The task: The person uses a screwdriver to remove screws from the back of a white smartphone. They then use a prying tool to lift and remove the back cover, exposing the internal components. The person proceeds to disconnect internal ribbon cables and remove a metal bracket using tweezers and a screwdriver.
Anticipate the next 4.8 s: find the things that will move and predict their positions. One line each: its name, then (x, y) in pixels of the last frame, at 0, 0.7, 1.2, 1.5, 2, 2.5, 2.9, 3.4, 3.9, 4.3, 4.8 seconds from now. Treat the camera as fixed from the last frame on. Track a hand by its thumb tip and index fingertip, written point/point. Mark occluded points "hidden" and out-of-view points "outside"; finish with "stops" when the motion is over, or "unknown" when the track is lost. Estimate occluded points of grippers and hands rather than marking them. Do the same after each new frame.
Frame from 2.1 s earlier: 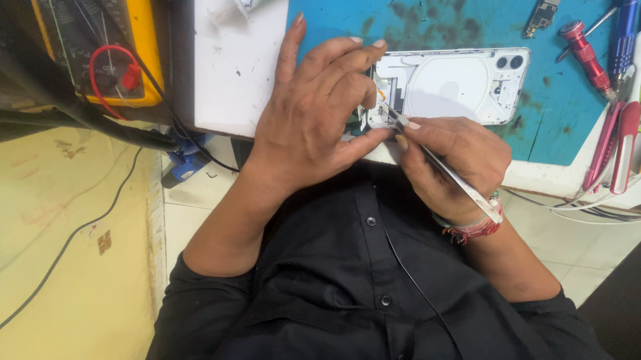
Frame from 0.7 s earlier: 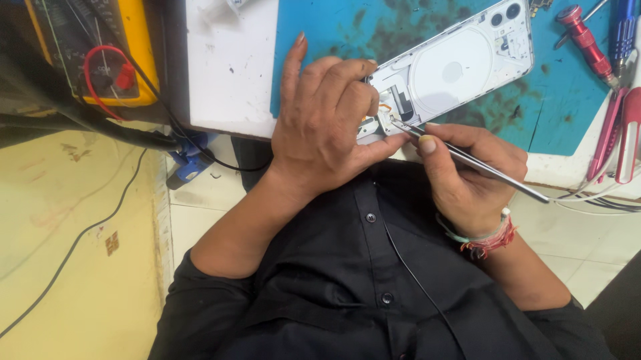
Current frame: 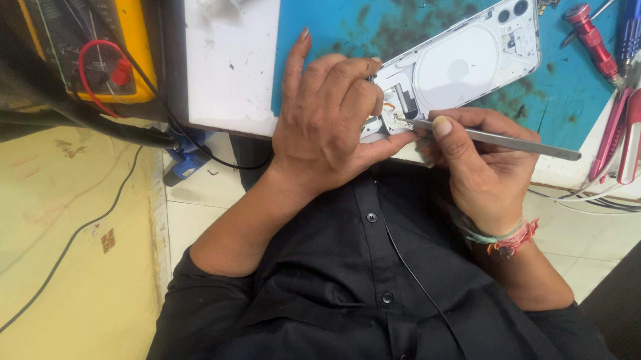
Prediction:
white smartphone: (451, 72) (452, 72) (460, 62) (481, 68) (492, 78) stops
metal tweezers: (491, 139) (477, 165) (470, 164) (507, 181) (528, 201) (525, 203) (540, 196) (530, 194) (490, 196) (482, 191) (484, 192)
small white cover plate with orange ribbon: (373, 125) (373, 125) (392, 132) (417, 148) (442, 156) (436, 163) stops
left hand: (410, 136)/(371, 105) (406, 134)/(370, 108) (433, 132)/(391, 101) (445, 151)/(422, 93) (456, 164)/(458, 107) (455, 170)/(465, 108) (455, 171)/(461, 108) (457, 170)/(457, 112) (454, 168)/(458, 111) (446, 163)/(459, 110) (445, 162)/(458, 111)
right hand: (443, 121)/(438, 117) (437, 139)/(447, 129) (447, 147)/(466, 135) (485, 158)/(496, 140) (495, 164)/(513, 160) (491, 162)/(509, 158) (496, 156)/(507, 154) (493, 158)/(507, 154) (470, 162)/(477, 165) (463, 156)/(466, 162) (462, 157)/(466, 163)

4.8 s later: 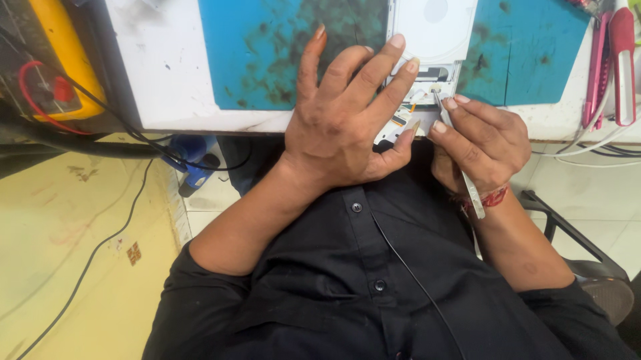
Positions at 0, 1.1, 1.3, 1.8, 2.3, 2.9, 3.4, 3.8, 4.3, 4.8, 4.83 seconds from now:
metal tweezers: (459, 156) (459, 156) (454, 152) (476, 157) (466, 156) (463, 157) (553, 176) (473, 79) (447, 104) (453, 99) (453, 98)
right hand: (431, 122)/(434, 127) (436, 121)/(444, 124) (432, 124)/(435, 124) (453, 120)/(469, 111) (435, 123)/(453, 117) (430, 125)/(444, 122) (524, 130)/(513, 115) (445, 79)/(470, 69) (457, 90)/(458, 97) (449, 82)/(464, 92) (448, 81)/(466, 92)

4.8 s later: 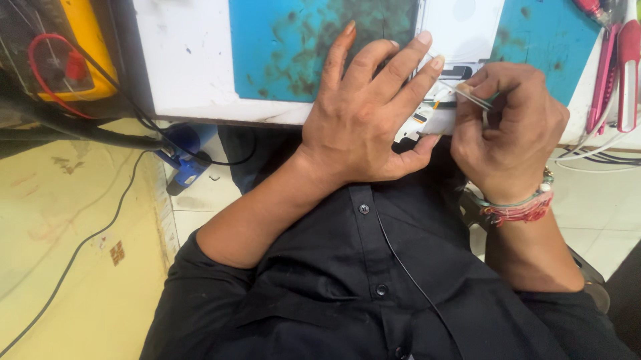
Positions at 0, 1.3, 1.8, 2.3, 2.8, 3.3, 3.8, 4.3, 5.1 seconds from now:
metal tweezers: (471, 97) (467, 110) (532, 135) (486, 157) (477, 157) (479, 156) (503, 159) (491, 164) (565, 113)
small white cover plate with orange ribbon: (421, 123) (417, 119) (428, 116) (425, 122) (423, 123) (427, 120) (435, 96) (405, 112) (256, 15)
left hand: (424, 133)/(435, 60) (424, 130)/(433, 59) (423, 110)/(420, 87) (427, 108)/(421, 102) (427, 109)/(421, 105) (438, 109)/(433, 79) (420, 118)/(428, 96) (403, 111)/(421, 57) (384, 125)/(361, 64)
right hand: (466, 80)/(484, 91) (477, 101)/(479, 94) (496, 113)/(514, 96) (458, 127)/(475, 120) (454, 128)/(464, 125) (459, 125)/(469, 127) (466, 128)/(483, 119) (443, 134)/(463, 125) (528, 105)/(516, 83)

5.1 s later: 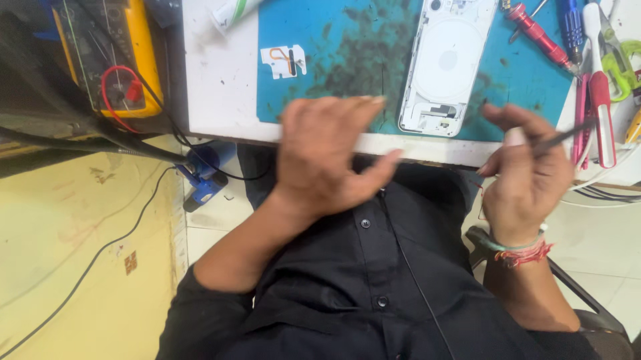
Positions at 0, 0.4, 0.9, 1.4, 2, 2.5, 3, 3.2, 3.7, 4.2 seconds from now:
white smartphone: (448, 62) (432, 46) stops
metal tweezers: (551, 142) (463, 151) (515, 151) (491, 118) (456, 121) (447, 126) (457, 104) (460, 99) (443, 130) (418, 145)
left hand: (389, 148)/(370, 96) (416, 136)/(398, 43) (382, 117)/(376, 82) (375, 115)/(378, 103) (374, 117)/(373, 101) (380, 115)/(361, 68) (375, 114)/(361, 67) stops
right hand: (518, 134)/(507, 114) (444, 147)/(431, 124) (543, 135)/(486, 133) (457, 109)/(469, 96) (425, 111)/(437, 91) (413, 116)/(420, 99) (419, 99)/(427, 88) (420, 97)/(427, 87) (405, 116)/(414, 105) (398, 124)/(395, 122)

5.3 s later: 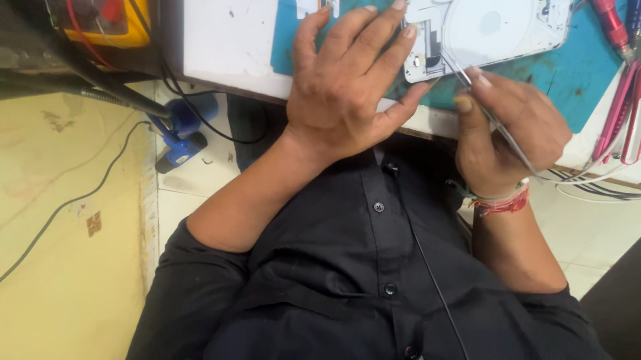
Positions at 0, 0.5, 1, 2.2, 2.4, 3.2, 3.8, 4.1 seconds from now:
white smartphone: (486, 24) (488, 24) (488, 22) (495, 28) (493, 28) (499, 24) (498, 22) (500, 18)
metal tweezers: (489, 113) (468, 123) (455, 127) (499, 115) (489, 118) (531, 78) (510, 114) (498, 121)
left hand: (408, 88)/(403, 32) (415, 85)/(412, 30) (410, 86)/(413, 28) (415, 86)/(416, 29) (414, 86)/(416, 30) (418, 85)/(421, 29) (419, 88)/(423, 29) (419, 90)/(425, 32)
right hand: (454, 95)/(472, 84) (443, 95)/(456, 89) (434, 104)/(444, 96) (466, 90)/(478, 81) (455, 89)/(472, 80) (498, 61)/(495, 67) (481, 93)/(495, 77) (472, 103)/(487, 86)

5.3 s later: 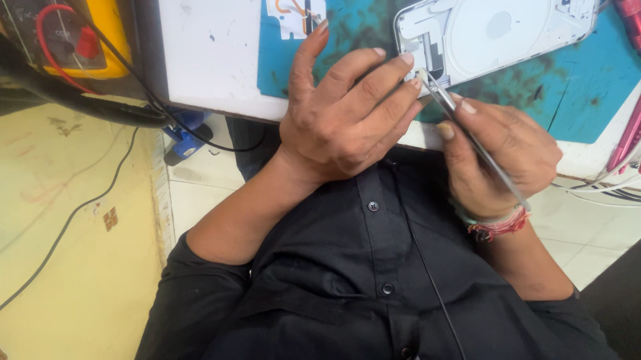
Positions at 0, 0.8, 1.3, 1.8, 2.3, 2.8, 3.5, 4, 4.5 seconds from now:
metal tweezers: (476, 142) (447, 146) (441, 147) (431, 138) (463, 138) (477, 143) (488, 137) (486, 140) (483, 135)
left hand: (404, 106)/(415, 79) (405, 101)/(413, 79) (400, 103)/(412, 78) (398, 103)/(408, 74) (400, 105)/(410, 71) (408, 95)/(407, 26) (395, 78)/(397, 56) (399, 61)/(404, 52) (407, 55)/(401, 58)
right hand: (442, 119)/(457, 103) (431, 129)/(437, 115) (425, 126)/(426, 114) (417, 124)/(419, 110) (442, 127)/(460, 108) (457, 123)/(474, 102) (472, 124)/(489, 101) (463, 119)/(482, 97) (457, 117)/(475, 99)

